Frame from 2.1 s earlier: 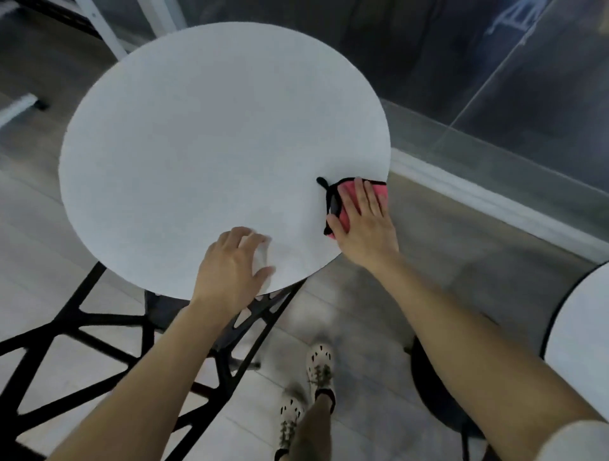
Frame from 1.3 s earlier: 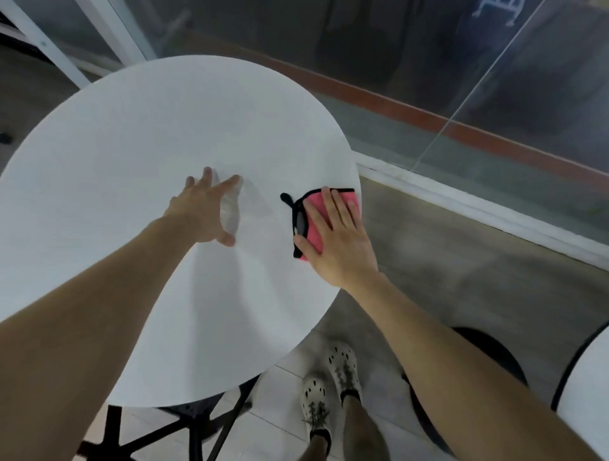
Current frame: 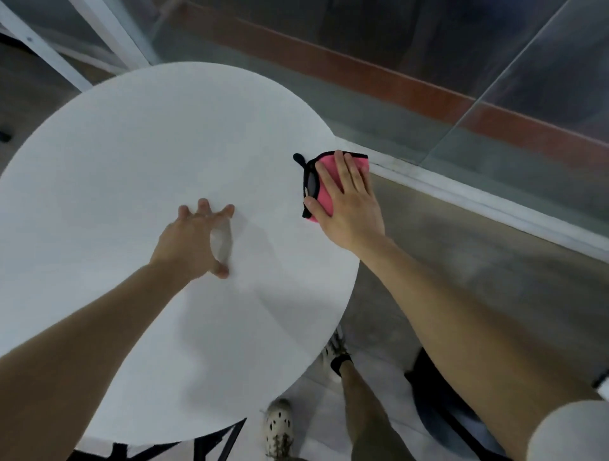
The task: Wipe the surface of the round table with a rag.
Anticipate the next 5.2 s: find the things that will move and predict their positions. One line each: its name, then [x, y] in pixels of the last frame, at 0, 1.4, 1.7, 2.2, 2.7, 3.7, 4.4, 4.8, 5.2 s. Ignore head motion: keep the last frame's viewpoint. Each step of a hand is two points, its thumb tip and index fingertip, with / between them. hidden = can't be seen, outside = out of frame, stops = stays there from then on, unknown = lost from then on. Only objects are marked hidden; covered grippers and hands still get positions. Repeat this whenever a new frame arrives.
pink rag with black trim: [333, 183] [269, 400] [219, 419] [154, 450] outside outside outside [227, 425] [267, 393]
left hand: [233, 276]/[234, 201] [231, 406]/[230, 384] [208, 398]/[186, 355] outside/[117, 397] [59, 457]/[70, 434] outside [104, 425]/[128, 414] [209, 362]/[233, 346] [205, 359]/[233, 350]
right hand: [309, 195]/[324, 162] [306, 394]/[311, 380] [316, 438]/[318, 392] [215, 444]/[211, 396] [214, 447]/[166, 433] outside/[150, 456] outside [201, 427]/[240, 423] [251, 406]/[279, 393]

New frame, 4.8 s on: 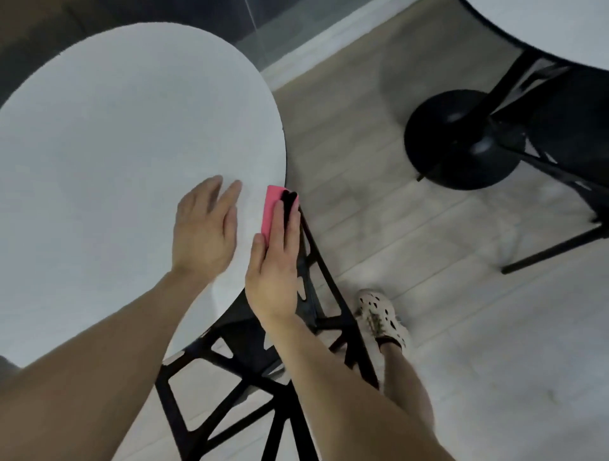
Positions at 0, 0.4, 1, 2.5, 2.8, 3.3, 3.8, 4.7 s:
pink rag with black trim: [277, 211] [280, 172] [276, 200] [276, 130] [275, 205] [280, 183] [268, 102] [253, 70]
left hand: [226, 204]/[231, 182] [224, 209]/[234, 183] [224, 207]/[233, 182] [224, 208]/[234, 182] [224, 207]/[234, 182] [224, 204]/[234, 180] [224, 208]/[234, 182] [203, 69]/[185, 60]
right hand: [263, 232]/[284, 201] [282, 193]/[287, 164] [270, 215]/[286, 183] [280, 142]/[285, 110] [270, 223]/[285, 188] [277, 200]/[289, 168] [277, 114]/[271, 82] [261, 85]/[245, 53]

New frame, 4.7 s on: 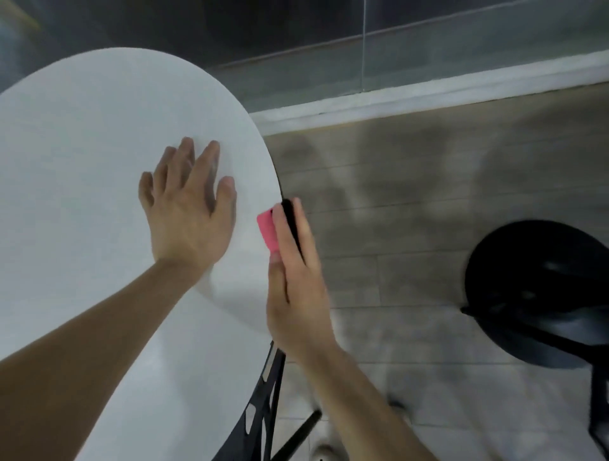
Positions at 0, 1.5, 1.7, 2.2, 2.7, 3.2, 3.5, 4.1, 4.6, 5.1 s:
pink rag with black trim: [275, 228] [190, 72] [178, 63] [132, 41] [80, 51] [28, 75] outside outside outside outside
left hand: [221, 176]/[209, 145] [156, 129]/[150, 121] [75, 100]/[55, 101] [63, 101]/[37, 106] [67, 101]/[34, 108] [65, 98]/[27, 101] [66, 99]/[30, 104] outside outside outside
right hand: [277, 252]/[275, 202] [203, 83]/[179, 57] [187, 74]/[160, 49] [147, 53]/[109, 31] [100, 58]/[59, 45] [42, 76]/[6, 77] outside outside outside outside

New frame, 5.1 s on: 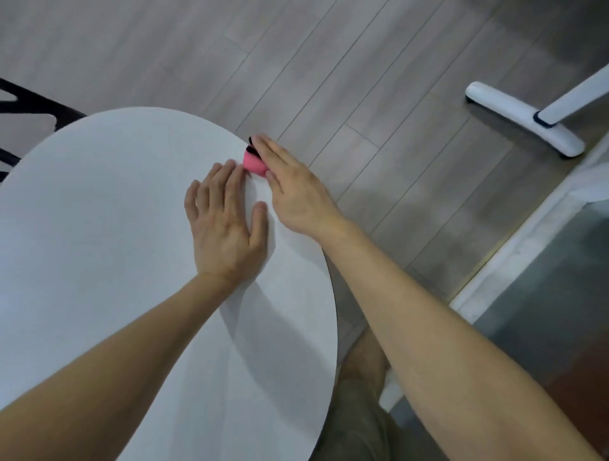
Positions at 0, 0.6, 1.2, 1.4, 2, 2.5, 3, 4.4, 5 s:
pink rag with black trim: [255, 162] [271, 181] [329, 306] [328, 301] [289, 197] [233, 146] [188, 118] [40, 153] [7, 191]
left hand: [255, 201]/[235, 166] [255, 202]/[231, 167] [266, 221]/[254, 188] [266, 222]/[254, 188] [269, 226]/[227, 188] [181, 172]/[161, 159] [152, 156]/[117, 146] [163, 158]/[130, 151] outside
right hand: [270, 171]/[259, 133] [281, 182]/[270, 151] [328, 315]/[340, 275] [326, 311]/[336, 271] [288, 204]/[281, 168] [245, 153]/[221, 127] [202, 125]/[171, 106] [41, 143]/[16, 153] [9, 180]/outside

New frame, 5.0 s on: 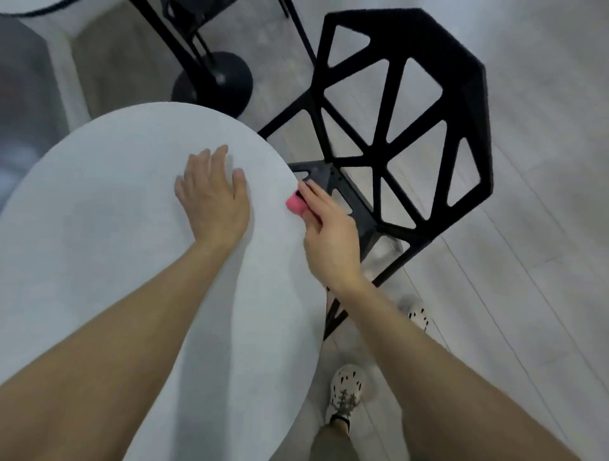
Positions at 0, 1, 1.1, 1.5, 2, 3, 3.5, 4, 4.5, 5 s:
pink rag with black trim: [297, 203] [257, 143] [255, 145] [159, 114] [269, 143] outside outside outside outside outside
left hand: [232, 171]/[221, 151] [237, 175]/[217, 157] [238, 174]/[216, 157] [242, 179]/[217, 158] [238, 179]/[218, 162] outside outside outside outside outside
right hand: [309, 208]/[300, 179] [267, 149]/[250, 126] [270, 154]/[248, 131] [174, 115]/[152, 111] [269, 144]/[247, 129] outside outside outside outside outside

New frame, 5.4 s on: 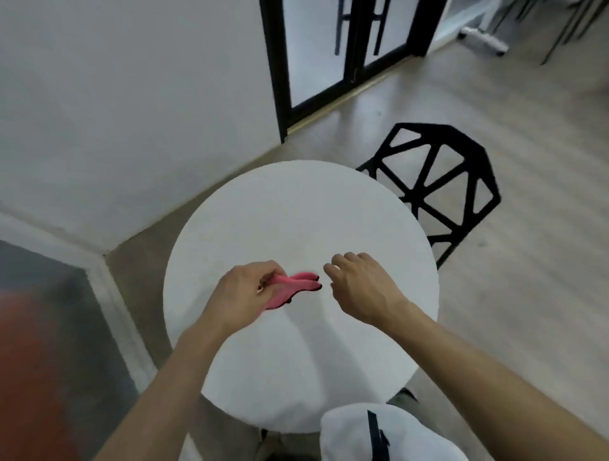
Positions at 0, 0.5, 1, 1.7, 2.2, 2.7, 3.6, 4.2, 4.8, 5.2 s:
pink rag with black trim: [287, 287] [288, 320] [284, 279] [196, 281] [212, 257] [210, 342] [207, 253] [247, 327] [206, 340] [210, 227]
left hand: [279, 287]/[284, 285] [281, 301]/[290, 302] [238, 251]/[254, 248] [205, 223]/[221, 225] [206, 229]/[238, 227] [204, 229]/[236, 227] [203, 229]/[237, 225] [203, 228]/[236, 224] [202, 221]/[235, 227] [226, 198]/[255, 202]
right hand: [344, 290]/[341, 283] [305, 329]/[313, 342] [289, 292]/[285, 305] [176, 284]/[186, 302] [220, 236]/[240, 260] [219, 318]/[242, 344] [201, 233]/[226, 237] [250, 305]/[276, 318] [219, 319]/[239, 343] [215, 212]/[236, 216]

